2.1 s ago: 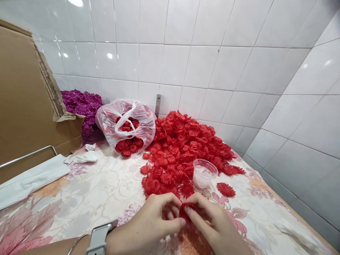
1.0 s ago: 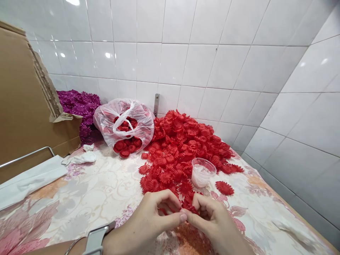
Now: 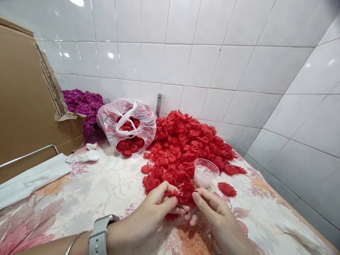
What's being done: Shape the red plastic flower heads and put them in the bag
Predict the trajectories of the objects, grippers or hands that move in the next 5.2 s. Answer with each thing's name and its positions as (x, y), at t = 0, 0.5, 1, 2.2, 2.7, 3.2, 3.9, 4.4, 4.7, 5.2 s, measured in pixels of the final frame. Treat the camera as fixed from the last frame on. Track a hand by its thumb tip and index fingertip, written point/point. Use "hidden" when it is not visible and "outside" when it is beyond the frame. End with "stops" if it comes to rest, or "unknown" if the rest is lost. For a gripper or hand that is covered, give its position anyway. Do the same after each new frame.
red plastic flower head: (185, 198) (188, 199) (196, 195) (190, 202) (188, 206) (188, 212) (193, 208) (190, 221) (183, 212) (184, 202)
left hand: (186, 199)/(181, 200) (185, 203)/(183, 200) (171, 187)/(171, 188) (173, 205)/(186, 208) (184, 209)/(183, 213) (181, 208)/(185, 213) (193, 218)/(190, 218) (189, 224)/(191, 221) (181, 217)/(184, 217) (185, 205)/(181, 210)
right hand: (190, 191)/(188, 205) (191, 191)/(190, 204) (194, 183)/(195, 194) (185, 198)/(181, 200) (182, 203)/(187, 217) (181, 206)/(181, 221) (184, 207)/(208, 223) (191, 221)/(192, 232) (186, 220)/(182, 220) (192, 204)/(186, 207)

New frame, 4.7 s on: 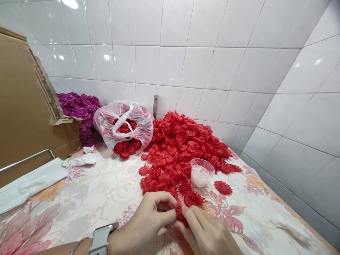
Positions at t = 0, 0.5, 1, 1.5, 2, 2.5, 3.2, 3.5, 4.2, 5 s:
red plastic flower head: (180, 212) (181, 202) (181, 205) (180, 209) (182, 197) (202, 188) (186, 195) (187, 200) (187, 208) (188, 210)
left hand: (178, 217)/(181, 217) (181, 205)/(178, 210) (180, 210)/(179, 218) (181, 207)/(176, 215) (179, 201)/(174, 206) (172, 193)/(169, 199) (158, 194)/(168, 191) (160, 192)/(169, 192) (163, 195)/(172, 197) (188, 214)/(187, 212)
right hand: (183, 220)/(179, 220) (189, 204)/(183, 207) (185, 214)/(177, 212) (181, 203)/(183, 218) (188, 192)/(187, 203) (196, 184)/(195, 193) (188, 189)/(185, 189) (182, 198)/(185, 202) (181, 203)/(179, 207) (184, 207)/(196, 218)

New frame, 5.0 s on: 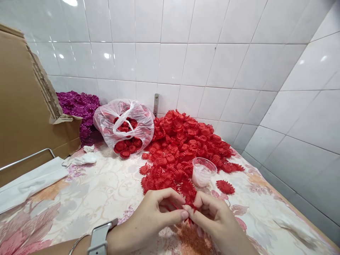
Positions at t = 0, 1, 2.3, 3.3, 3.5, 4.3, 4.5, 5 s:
red plastic flower head: (190, 210) (184, 206) (190, 208) (179, 206) (181, 209) (183, 202) (183, 200) (193, 197)
left hand: (190, 214)/(189, 212) (187, 212)/(186, 230) (188, 215)/(189, 210) (178, 207)/(182, 210) (181, 211)/(184, 216) (183, 201)/(176, 205) (181, 196)/(171, 201) (177, 191)/(169, 194)
right hand: (185, 207)/(198, 218) (187, 210)/(190, 221) (184, 201)/(191, 212) (190, 214)/(180, 216) (190, 212)/(185, 224) (189, 197)/(191, 207) (193, 191)/(193, 197) (189, 194)/(197, 192)

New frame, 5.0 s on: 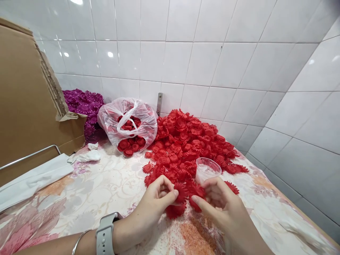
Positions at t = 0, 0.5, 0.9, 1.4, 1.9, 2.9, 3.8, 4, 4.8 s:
red plastic flower head: (197, 197) (191, 207) (193, 203) (191, 203) (195, 207) (187, 208) (187, 203) (187, 202) (193, 197)
left hand: (181, 190)/(173, 193) (184, 214)/(194, 225) (188, 210)/(193, 210) (185, 199)/(189, 202) (192, 211)/(192, 214) (187, 206)/(184, 210) (184, 201)/(180, 206) (183, 201)/(179, 205) (173, 198)/(182, 201)
right hand: (194, 194)/(201, 192) (187, 195)/(189, 216) (183, 200)/(188, 212) (188, 197)/(186, 203) (186, 203)/(205, 214) (189, 200)/(188, 215) (191, 200)/(194, 211) (190, 203)/(193, 211) (193, 183)/(187, 201)

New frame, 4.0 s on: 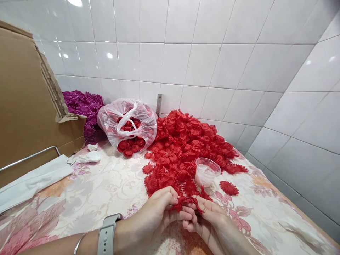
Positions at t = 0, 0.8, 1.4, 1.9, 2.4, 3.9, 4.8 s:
red plastic flower head: (187, 203) (192, 197) (193, 202) (194, 207) (195, 208) (186, 210) (187, 213)
left hand: (183, 201)/(179, 205) (173, 198)/(181, 201) (179, 202)/(185, 206) (179, 201)/(186, 206) (192, 212)/(193, 215) (190, 206)/(182, 211) (187, 205)/(183, 214)
right hand: (189, 203)/(193, 211) (192, 183)/(187, 201) (187, 199)/(187, 203) (187, 204)/(187, 215) (185, 211)/(198, 215) (189, 208)/(194, 220) (187, 213)/(194, 230)

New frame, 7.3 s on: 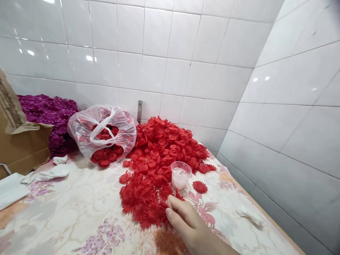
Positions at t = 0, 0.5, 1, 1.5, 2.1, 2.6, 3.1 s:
red plastic flower head: (164, 212) (165, 211) (163, 215) (160, 211) (160, 217) (159, 199) (164, 201)
right hand: (165, 207)/(174, 221) (164, 210)/(175, 222) (165, 206)/(174, 222) (163, 214)/(172, 230) (160, 211)/(167, 223) (170, 195)/(170, 206) (164, 201)/(167, 192)

